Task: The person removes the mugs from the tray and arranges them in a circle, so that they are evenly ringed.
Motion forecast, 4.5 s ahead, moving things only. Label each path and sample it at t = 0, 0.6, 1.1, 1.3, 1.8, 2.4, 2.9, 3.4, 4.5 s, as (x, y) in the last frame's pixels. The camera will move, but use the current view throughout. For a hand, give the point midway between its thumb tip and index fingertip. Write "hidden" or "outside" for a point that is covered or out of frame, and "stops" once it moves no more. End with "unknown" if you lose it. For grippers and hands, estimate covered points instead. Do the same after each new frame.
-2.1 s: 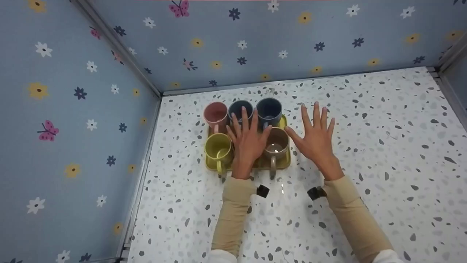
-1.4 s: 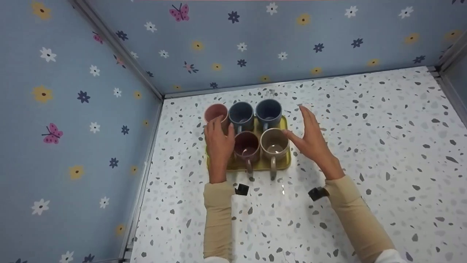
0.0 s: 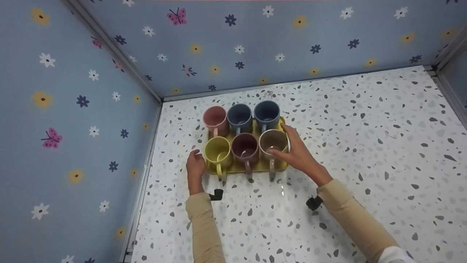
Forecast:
beige mug: (274, 145) (272, 145) (272, 145) (272, 145) (273, 145) (275, 143) (286, 139) (297, 132) (327, 121)
right hand: (270, 134) (266, 138) (267, 139) (266, 139) (266, 139) (268, 136) (280, 132) (293, 126) (323, 113)

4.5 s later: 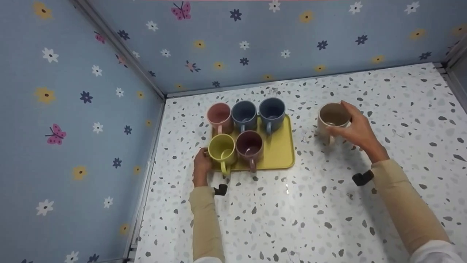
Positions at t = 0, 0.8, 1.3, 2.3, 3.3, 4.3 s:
beige mug: (333, 119) (351, 116) (353, 114) (357, 110) stops
right hand: (330, 111) (347, 107) (351, 105) (354, 102) (353, 99) (331, 89)

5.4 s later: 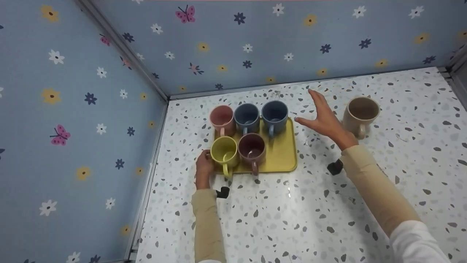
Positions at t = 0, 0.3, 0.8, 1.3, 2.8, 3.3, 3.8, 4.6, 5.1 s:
blue mug: (274, 115) (274, 115) (274, 115) (274, 115) (274, 115) (275, 118) (281, 119) (290, 120) (295, 122)

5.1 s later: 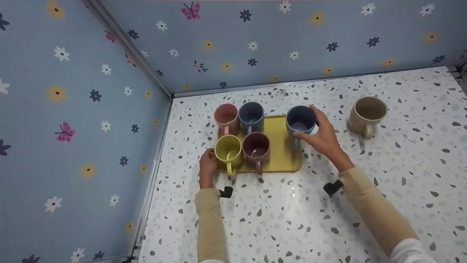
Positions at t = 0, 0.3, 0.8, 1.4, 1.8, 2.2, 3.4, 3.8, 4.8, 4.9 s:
blue mug: (301, 121) (306, 122) (317, 124) (335, 129) (345, 133) (352, 137) (367, 139) (370, 140) (375, 141) (375, 141)
right hand: (297, 117) (303, 118) (314, 119) (332, 125) (341, 129) (350, 133) (366, 134) (369, 135) (377, 135) (377, 135)

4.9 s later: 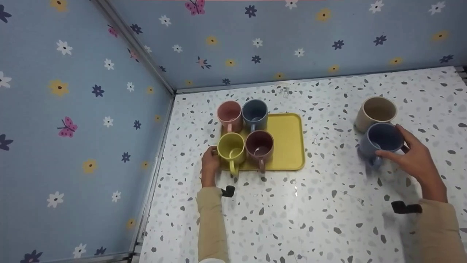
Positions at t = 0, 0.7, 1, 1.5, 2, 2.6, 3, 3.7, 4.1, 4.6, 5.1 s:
right hand: (383, 135) (385, 134) (386, 135) (383, 126) (364, 123) (336, 122) (316, 128) (290, 135) (275, 139) (264, 143) (257, 141)

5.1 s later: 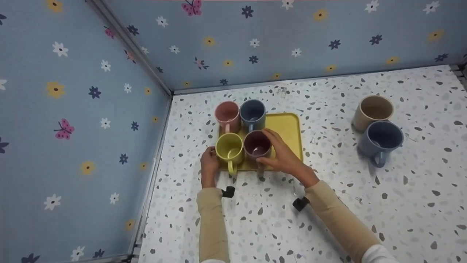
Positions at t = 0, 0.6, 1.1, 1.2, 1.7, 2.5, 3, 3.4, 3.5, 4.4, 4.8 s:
maroon mug: (258, 145) (258, 146) (262, 147) (263, 147) (271, 147) (285, 145) (299, 143) (310, 145) (313, 146) (338, 150) (345, 153)
right hand: (255, 141) (254, 141) (258, 142) (260, 142) (267, 143) (282, 141) (296, 139) (306, 141) (310, 142) (334, 145) (343, 149)

